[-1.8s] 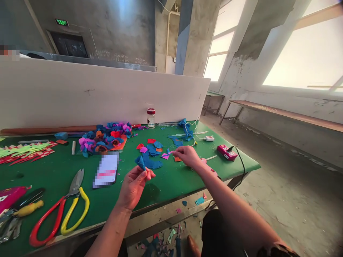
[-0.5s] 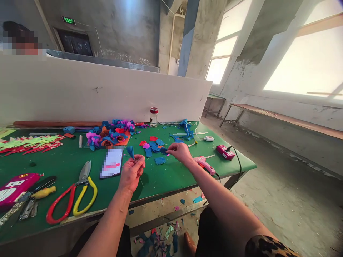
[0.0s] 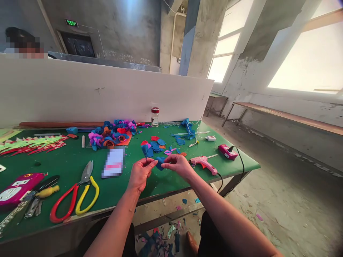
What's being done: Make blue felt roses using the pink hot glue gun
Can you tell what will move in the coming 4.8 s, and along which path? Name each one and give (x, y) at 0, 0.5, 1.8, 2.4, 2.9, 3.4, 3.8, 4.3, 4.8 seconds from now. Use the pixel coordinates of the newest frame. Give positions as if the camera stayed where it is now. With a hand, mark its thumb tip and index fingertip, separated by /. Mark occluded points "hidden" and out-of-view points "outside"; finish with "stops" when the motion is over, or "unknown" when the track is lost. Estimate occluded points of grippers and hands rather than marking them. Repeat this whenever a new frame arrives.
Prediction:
blue felt rose on wire stem: (145, 151) (145, 151) (132, 148) (158, 150) (168, 155) (162, 157) stops
blue felt petal: (160, 163) (159, 163) (150, 157) (173, 164) (179, 170) (164, 174) (162, 176) (160, 178) (159, 177)
pink hot glue gun: (203, 163) (203, 163) (203, 163) (203, 163) (204, 161) (207, 157) (192, 168) (180, 173) (177, 174)
left hand: (158, 161)/(155, 164) (156, 159)/(153, 166) (146, 156)/(142, 158) (167, 162)/(164, 163) (174, 168)/(169, 169) (162, 172)/(159, 173) (160, 173)/(157, 174) (158, 175)/(157, 177) (158, 175)/(158, 177)
right hand: (161, 165)/(164, 164) (161, 165)/(163, 171) (201, 187)/(198, 189) unknown

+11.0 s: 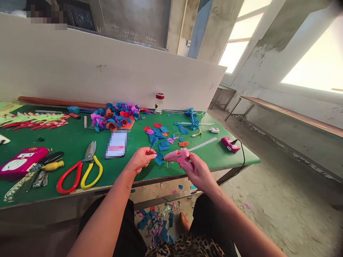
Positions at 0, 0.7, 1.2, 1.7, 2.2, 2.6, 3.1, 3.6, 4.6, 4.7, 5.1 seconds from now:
blue felt rose on wire stem: (153, 141) (153, 141) (153, 140) (155, 139) (158, 140) (163, 141) (162, 134) (164, 139) (167, 139) stops
blue felt petal: (159, 158) (159, 158) (160, 157) (161, 157) (165, 159) (167, 161) (177, 138) (171, 138) stops
pink hot glue gun: (180, 156) (176, 160) (190, 151) (206, 145) (210, 148) stops
left hand: (160, 156)/(155, 155) (160, 156)/(155, 155) (160, 154)/(155, 153) (159, 154)/(156, 153) (165, 155)/(161, 155) (169, 157)/(164, 157) (162, 147)/(162, 150) (165, 150)/(162, 152) (168, 152)/(165, 153) stops
right hand: (183, 164)/(182, 161) (178, 165)/(179, 166) (194, 154)/(192, 154) (209, 146)/(206, 151) (197, 146)/(196, 146) (171, 159)/(169, 162) (182, 138)/(179, 141) (178, 140)/(173, 145) (174, 142)/(169, 146) stops

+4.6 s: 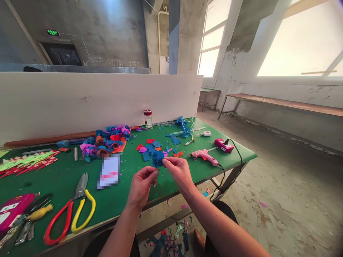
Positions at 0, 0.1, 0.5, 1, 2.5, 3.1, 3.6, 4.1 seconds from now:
right hand: (164, 160)/(161, 165) (164, 160)/(161, 166) (163, 160)/(160, 166) (163, 160)/(160, 165) (164, 161)/(161, 167) (163, 161)/(161, 160) (157, 167)/(157, 165) (155, 168)/(157, 166)

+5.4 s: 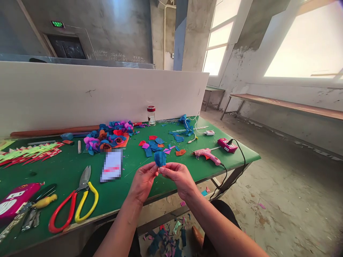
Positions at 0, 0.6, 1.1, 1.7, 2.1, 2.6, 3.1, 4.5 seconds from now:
blue felt rose on wire stem: (160, 159) (159, 159) (158, 157) (158, 157) (158, 157) (158, 157) (160, 169) (162, 160)
left hand: (158, 166)/(160, 166) (158, 166)/(157, 166) (157, 165)/(156, 164) (157, 164)/(155, 163) (158, 164)/(156, 164) (158, 165)/(156, 165) (164, 171)/(161, 171) (168, 173)/(166, 178)
right hand: (160, 169)/(159, 170) (160, 169)/(160, 171) (161, 165)/(161, 163) (160, 165)/(159, 167) (161, 164)/(160, 164) (163, 167)/(158, 164) (165, 171)/(163, 167) (161, 170)/(163, 169)

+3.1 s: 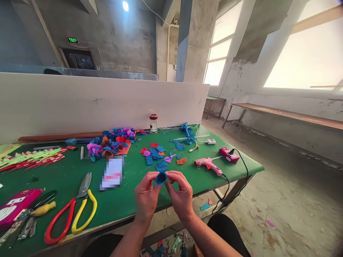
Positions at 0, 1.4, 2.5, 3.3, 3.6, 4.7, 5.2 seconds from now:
blue felt rose on wire stem: (161, 178) (164, 169) (164, 164) (161, 168) stops
pink hot glue gun: (208, 164) (208, 164) (208, 164) (207, 164) (209, 159) (181, 170) (181, 170)
left hand: (165, 180)/(163, 180) (170, 183)/(167, 188) (168, 177)/(165, 176) (167, 179)/(164, 179) (165, 178)/(162, 178) stops
right hand: (167, 181)/(164, 177) (162, 180)/(165, 178) (209, 163)/(207, 163) (212, 165)/(214, 169) (212, 164)/(209, 164) (187, 183)/(183, 172) (187, 182)/(183, 172)

